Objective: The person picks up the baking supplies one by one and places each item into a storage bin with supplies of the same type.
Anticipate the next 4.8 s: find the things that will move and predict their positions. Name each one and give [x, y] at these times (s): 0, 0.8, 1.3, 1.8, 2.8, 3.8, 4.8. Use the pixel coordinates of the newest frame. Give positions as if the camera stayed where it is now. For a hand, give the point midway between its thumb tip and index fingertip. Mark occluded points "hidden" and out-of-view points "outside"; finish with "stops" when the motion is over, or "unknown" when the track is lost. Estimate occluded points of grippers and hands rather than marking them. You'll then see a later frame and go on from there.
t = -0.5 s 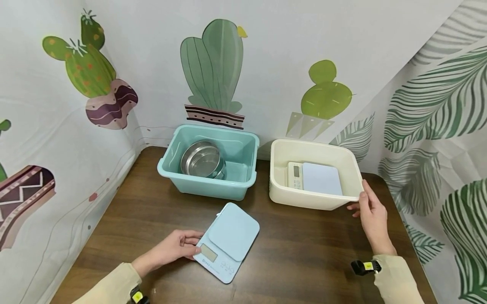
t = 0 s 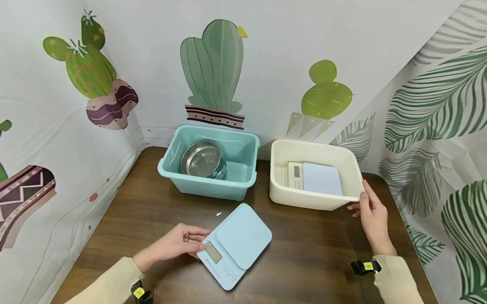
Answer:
light blue digital kitchen scale: [234, 246] [251, 231] [267, 202] [282, 177] [310, 153] [317, 170] [321, 174]
left hand: [209, 241] [221, 221] [237, 192] [253, 169] [288, 142] [301, 155] [300, 158]

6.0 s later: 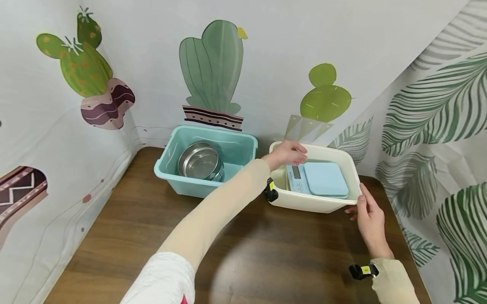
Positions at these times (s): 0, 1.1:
left hand: [306, 155] [281, 173]

